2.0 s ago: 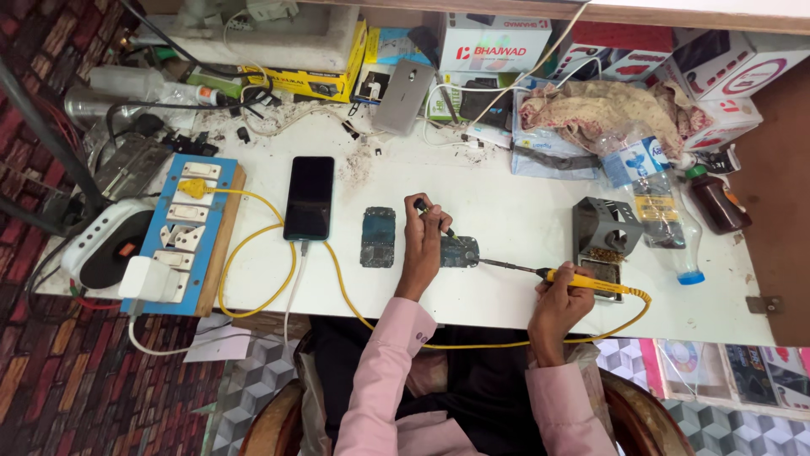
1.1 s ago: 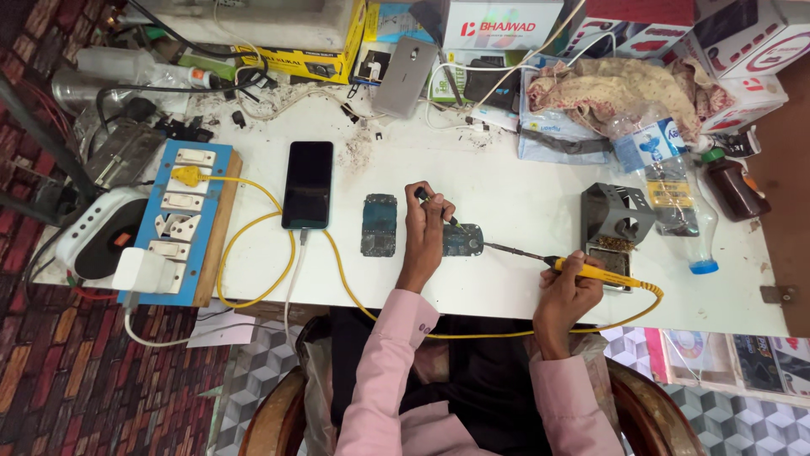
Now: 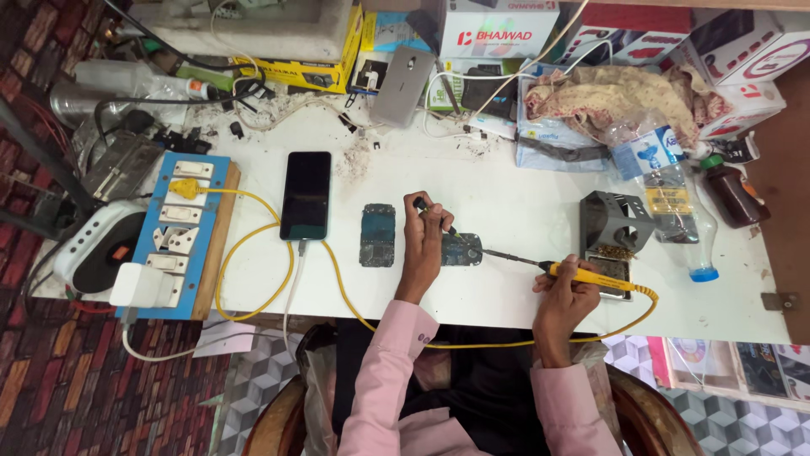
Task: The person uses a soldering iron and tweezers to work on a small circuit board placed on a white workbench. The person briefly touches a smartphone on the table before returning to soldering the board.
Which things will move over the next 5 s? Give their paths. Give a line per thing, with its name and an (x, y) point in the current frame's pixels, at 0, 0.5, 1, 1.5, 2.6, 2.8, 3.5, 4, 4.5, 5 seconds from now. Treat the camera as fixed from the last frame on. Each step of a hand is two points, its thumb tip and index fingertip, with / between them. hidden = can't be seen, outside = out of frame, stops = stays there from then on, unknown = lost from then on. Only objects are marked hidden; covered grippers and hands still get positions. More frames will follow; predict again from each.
black and green precision screwdriver: (439, 219) (438, 223) (444, 251) (438, 227) (427, 226) (434, 225) (444, 215) (441, 218) stops
left hand: (437, 203)/(435, 206) (433, 206)/(435, 207) (443, 264)/(472, 256) (424, 259)/(449, 249) (402, 202)/(415, 200) (417, 203)/(427, 202) (452, 211)/(450, 193) (439, 206)/(436, 188) (439, 208)/(437, 197) (433, 210)/(430, 201)

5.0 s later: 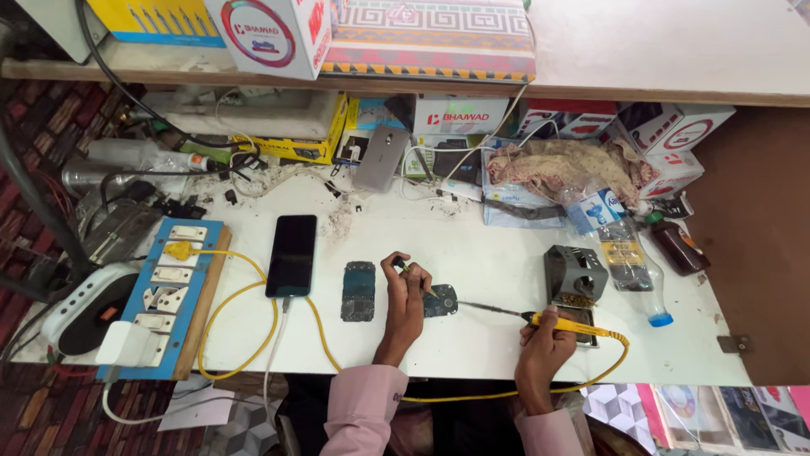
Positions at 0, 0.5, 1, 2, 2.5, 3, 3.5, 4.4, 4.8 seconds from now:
yellow soldering iron: (548, 320) (543, 319) (541, 319) (538, 318) (535, 317) (531, 318) (528, 312) (535, 315) (538, 316)
right hand: (554, 309)/(544, 317) (543, 307)/(536, 314) (543, 306)/(534, 313) (538, 304)/(529, 311) (536, 305)/(527, 313) (532, 304)/(523, 313) (529, 301)/(517, 312) (537, 302)/(526, 311) (537, 302)/(528, 313)

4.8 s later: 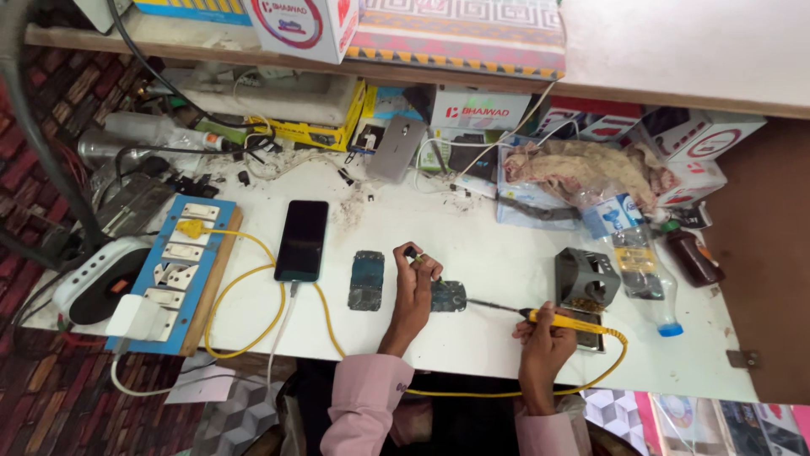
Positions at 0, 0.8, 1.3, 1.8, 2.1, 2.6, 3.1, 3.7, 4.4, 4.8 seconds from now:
black and green precision screwdriver: (427, 267) (427, 267) (424, 267) (427, 265) (428, 266) (427, 264) (429, 262) (429, 279) stops
left hand: (427, 260)/(423, 253) (429, 259)/(423, 252) (426, 257)/(421, 253) (429, 257)/(423, 252) (429, 257)/(423, 252) (428, 255)/(424, 250) (431, 254)/(430, 247) (413, 303)/(441, 298) (327, 240)/(287, 236) (336, 241)/(297, 231)

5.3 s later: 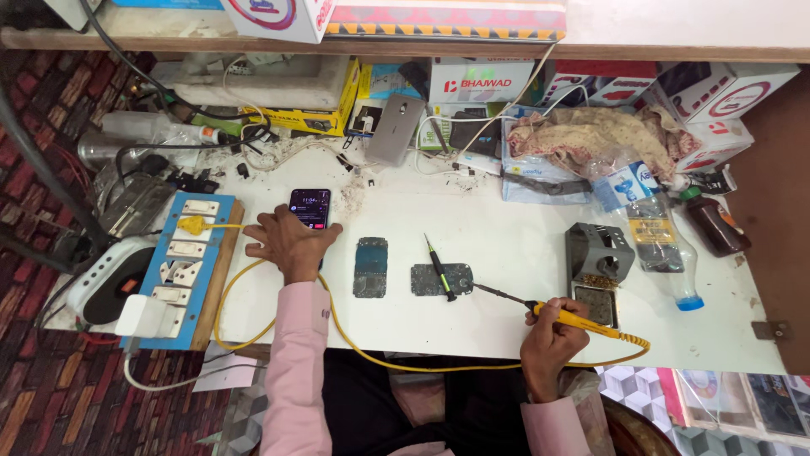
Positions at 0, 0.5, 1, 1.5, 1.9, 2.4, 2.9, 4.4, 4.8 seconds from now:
left hand: (340, 235)/(289, 216) (341, 230)/(308, 210) (336, 240)/(286, 236) (335, 242)/(274, 227) (330, 243)/(287, 239) (327, 251)/(283, 241) (345, 249)/(283, 227) (359, 259)/(314, 225) (368, 246)/(318, 206)

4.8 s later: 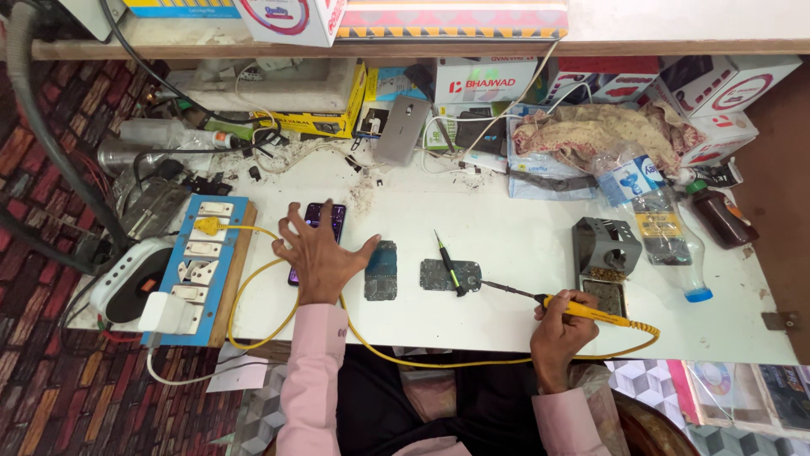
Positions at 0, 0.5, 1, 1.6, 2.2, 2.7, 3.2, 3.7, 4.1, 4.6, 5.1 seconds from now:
left hand: (377, 243)/(327, 204) (357, 236)/(304, 218) (379, 244)/(329, 218) (375, 238)/(313, 209) (375, 234)/(320, 211) (373, 236)/(325, 214) (371, 237)/(315, 205) (368, 235)/(316, 208) (364, 237)/(318, 218) (369, 241)/(319, 214) (359, 240)/(312, 217)

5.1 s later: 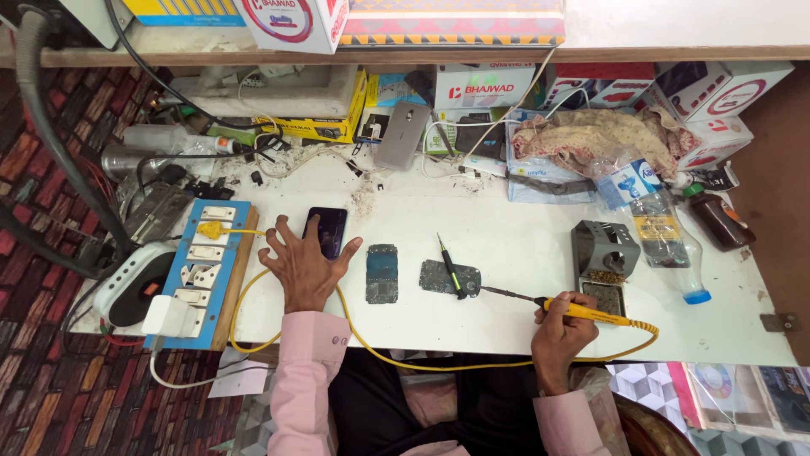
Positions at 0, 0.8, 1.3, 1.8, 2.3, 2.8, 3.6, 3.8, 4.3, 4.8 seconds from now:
yellow soldering iron: (562, 307) (561, 306) (562, 304) (563, 299) (574, 309) (595, 310) (592, 302) (583, 303) stops
black and green precision screwdriver: (449, 266) (449, 266) (449, 266) (449, 266) (449, 266) (454, 259) (439, 261) (446, 255) (455, 247) (459, 249)
small dark phone circuit board: (451, 279) (451, 279) (451, 279) (451, 279) (451, 279) (461, 267) (477, 273) (480, 273) stops
left hand: (361, 242)/(314, 220) (370, 283)/(317, 257) (351, 246)/(303, 236) (351, 245)/(315, 244) (407, 293)/(439, 267) (438, 289)/(466, 277) (432, 259)/(434, 252) (438, 246)/(439, 238) (453, 238)/(457, 229) (454, 240)/(458, 229)
right hand: (563, 291)/(559, 298) (563, 289)/(558, 296) (564, 289)/(558, 295) (564, 286)/(557, 292) (577, 294)/(573, 298) (605, 295)/(603, 299) (599, 288)/(592, 293) (590, 288)/(586, 292) (586, 287)/(582, 293) (587, 282)/(578, 289)

